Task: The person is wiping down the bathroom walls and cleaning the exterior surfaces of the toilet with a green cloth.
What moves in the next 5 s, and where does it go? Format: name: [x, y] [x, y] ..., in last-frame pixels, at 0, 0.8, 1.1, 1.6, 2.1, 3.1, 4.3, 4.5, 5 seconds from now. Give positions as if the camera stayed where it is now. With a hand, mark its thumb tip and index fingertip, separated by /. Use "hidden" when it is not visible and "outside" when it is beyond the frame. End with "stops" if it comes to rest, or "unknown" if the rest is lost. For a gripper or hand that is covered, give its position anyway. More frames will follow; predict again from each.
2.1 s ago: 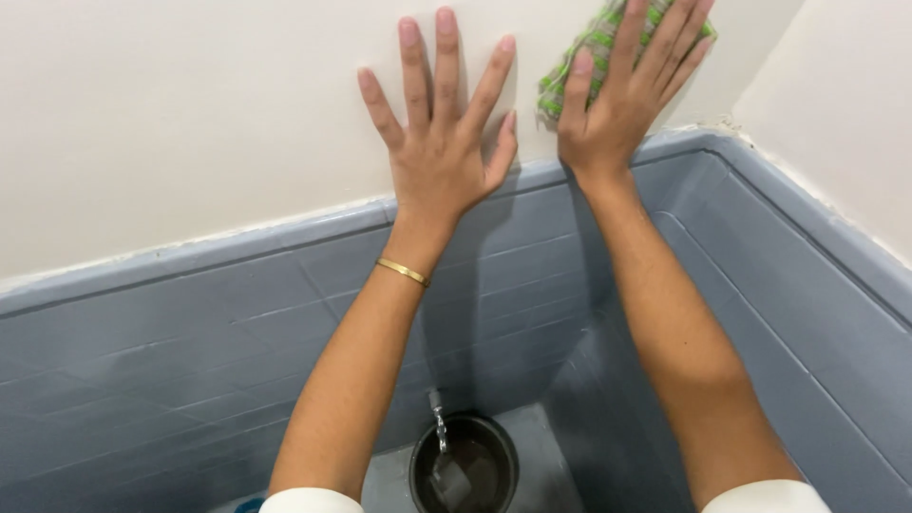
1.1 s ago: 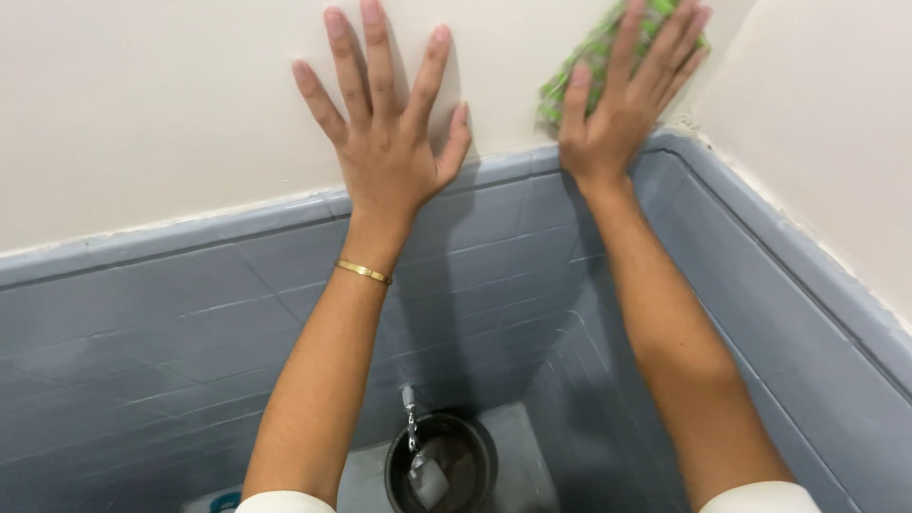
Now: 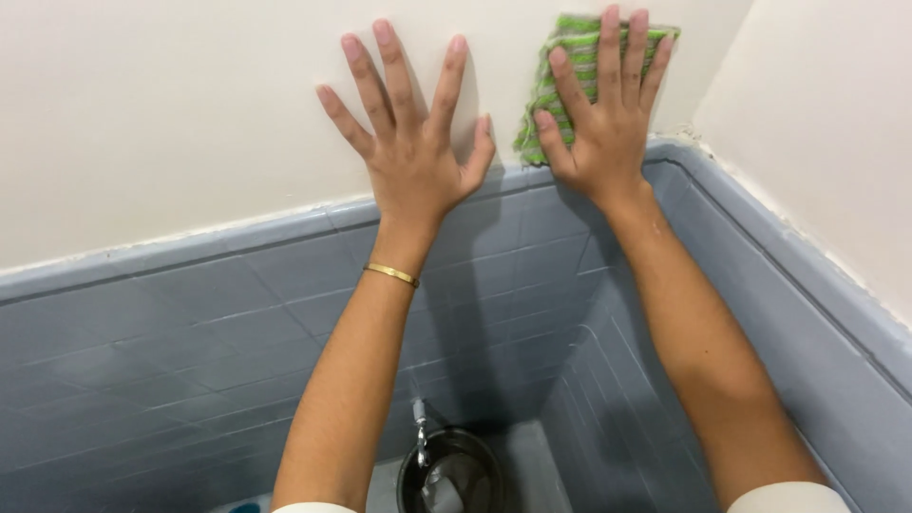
green striped cloth: [590, 83] [609, 32] [634, 11] outside outside outside outside outside outside
left hand: [483, 106]/[460, 41] [458, 88]/[443, 22] [391, 46]/outside [403, 67]/outside [390, 65]/outside [401, 81]/outside outside outside outside
right hand: [537, 103]/[553, 48] [562, 43]/outside [590, 22]/outside [585, 16]/outside outside outside outside outside outside

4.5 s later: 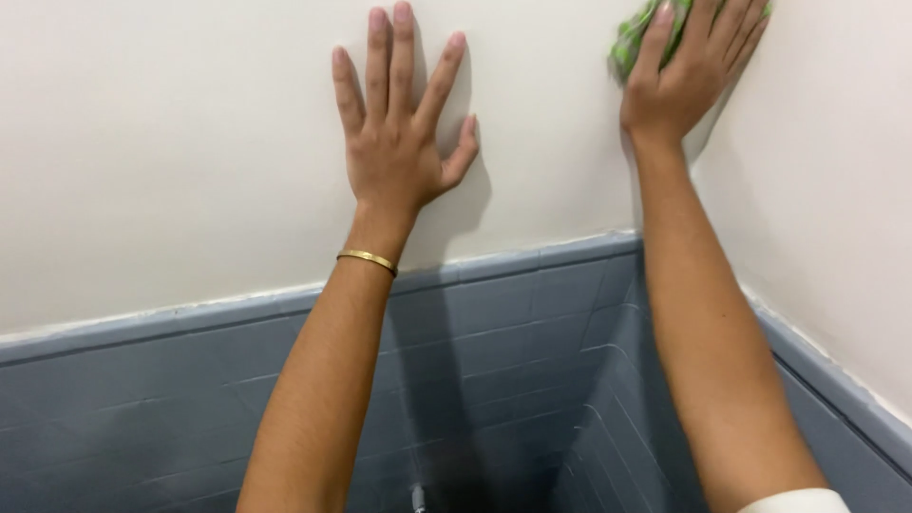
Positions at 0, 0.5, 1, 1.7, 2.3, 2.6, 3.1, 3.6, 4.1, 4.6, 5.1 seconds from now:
green striped cloth: [673, 29] [630, 35] [510, 120] [242, 448] outside outside outside outside outside outside outside
left hand: [475, 108]/[461, 38] [464, 120]/[457, 50] [427, 152]/[414, 88] outside/[174, 512] outside outside outside outside outside outside outside
right hand: [662, 18]/outside [594, 36]/outside [499, 135]/[478, 108] [239, 432]/[239, 442] outside outside outside outside outside outside outside

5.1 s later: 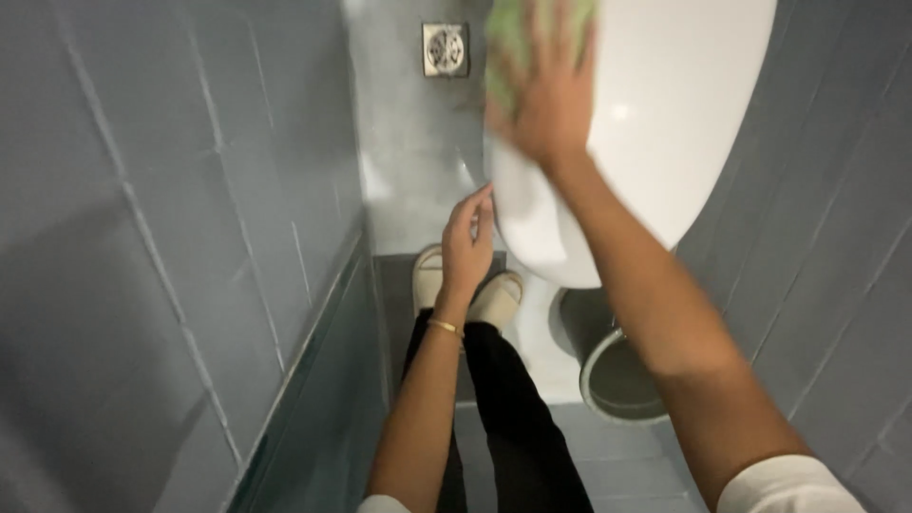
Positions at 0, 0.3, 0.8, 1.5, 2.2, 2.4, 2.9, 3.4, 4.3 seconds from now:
green striped cloth: [539, 43] [533, 139] [570, 29] [649, 120] [688, 45] [698, 27] [627, 17] [727, 22] [550, 27]
left hand: [491, 207]/[491, 186] [472, 198]/[465, 172] [488, 192]/[490, 167] [582, 132]/[569, 85] [583, 140]/[570, 91] [584, 140]/[571, 90] [579, 141]/[565, 93] [579, 140]/[565, 91] [571, 151]/[554, 107]
right hand: [493, 92]/[499, 30] [489, 179]/[494, 131] [499, 63]/[525, 1] [593, 135]/[633, 92] [634, 64]/[663, 11] [648, 27]/outside [579, 49]/outside [688, 27]/outside [512, 76]/[510, 30]

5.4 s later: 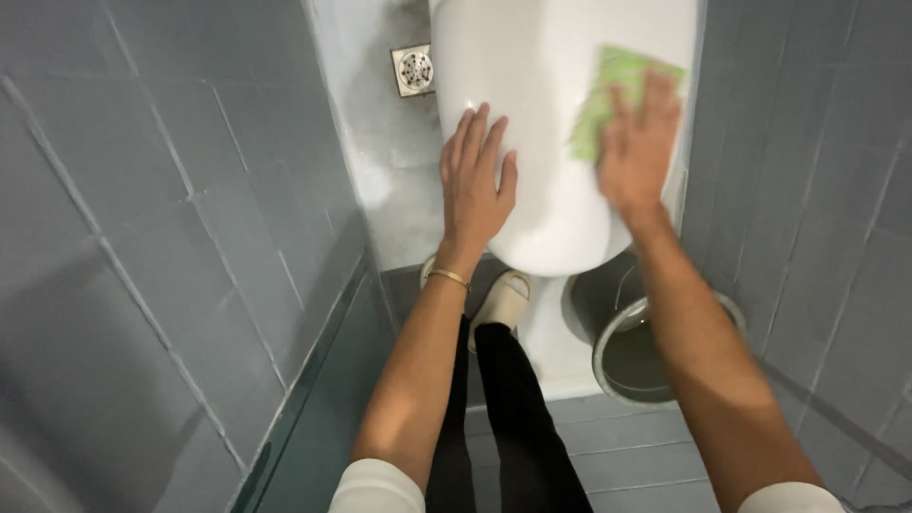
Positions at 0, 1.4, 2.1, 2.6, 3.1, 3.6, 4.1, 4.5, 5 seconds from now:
green striped cloth: [623, 103] [623, 186] [628, 187] [642, 162] [593, 209] [575, 208] [609, 214] [536, 238] [497, 187]
left hand: [513, 156]/[504, 117] [557, 179]/[514, 122] [555, 181]/[514, 124] [559, 181]/[520, 123] [557, 182]/[523, 127] [543, 189]/[522, 138] [532, 212]/[511, 167] [475, 204]/[477, 179] [433, 229]/[445, 222]
right hand: [599, 121]/[607, 83] [594, 199]/[614, 163] [608, 204]/[636, 175] [627, 178]/[652, 148] [563, 225]/[566, 192] [542, 227]/[540, 196] [581, 231]/[601, 205] [507, 264]/[494, 238] [469, 224]/[454, 200]

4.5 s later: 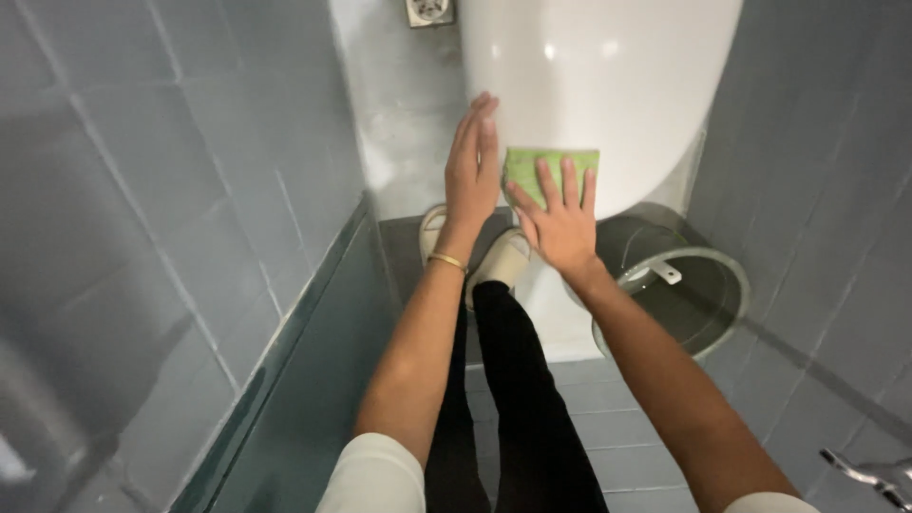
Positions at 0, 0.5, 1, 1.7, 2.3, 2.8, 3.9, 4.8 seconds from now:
green striped cloth: [550, 178] [515, 116] [501, 59] [487, 68] [503, 107] hidden outside outside
left hand: [492, 128]/[496, 101] [440, 164]/[453, 158] [451, 144]/[477, 145] [417, 111]/[458, 106] [403, 95]/[451, 87] [423, 90]/[460, 84] [575, 113]/[517, 53] [583, 153]/[517, 58]
right hand: [516, 206]/[506, 176] [480, 159]/[467, 128] [466, 116]/[458, 67] [452, 126]/[452, 77] [468, 144]/[454, 109] unknown

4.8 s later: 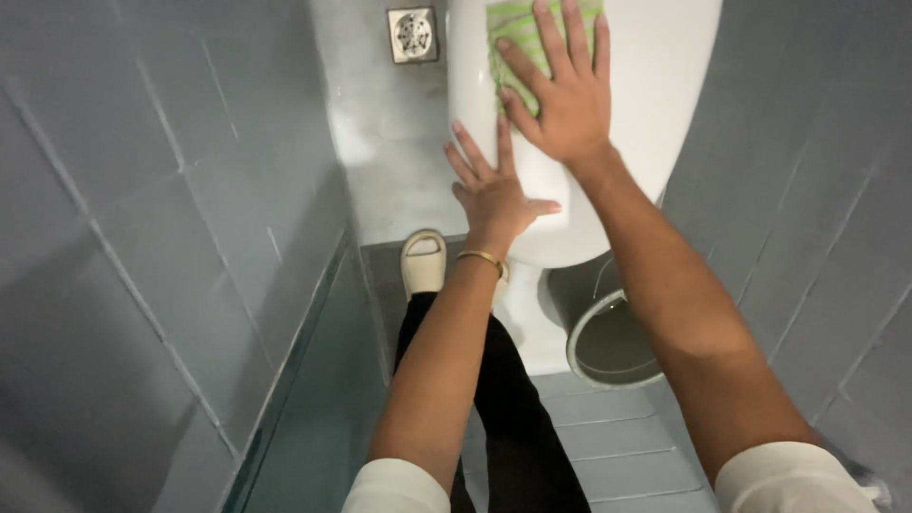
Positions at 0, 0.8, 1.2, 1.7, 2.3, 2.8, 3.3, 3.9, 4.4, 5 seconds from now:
green striped cloth: [543, 51] [646, 12] outside [625, 105] outside outside hidden hidden hidden hidden
left hand: [559, 208]/[498, 121] [575, 113]/[562, 46] [574, 111]/[564, 43] [574, 115]/[572, 50] [571, 110]/[566, 45] [565, 40]/outside unknown
right hand: [505, 82]/[507, 30] [592, 33]/outside outside [570, 128]/[585, 86] outside unknown

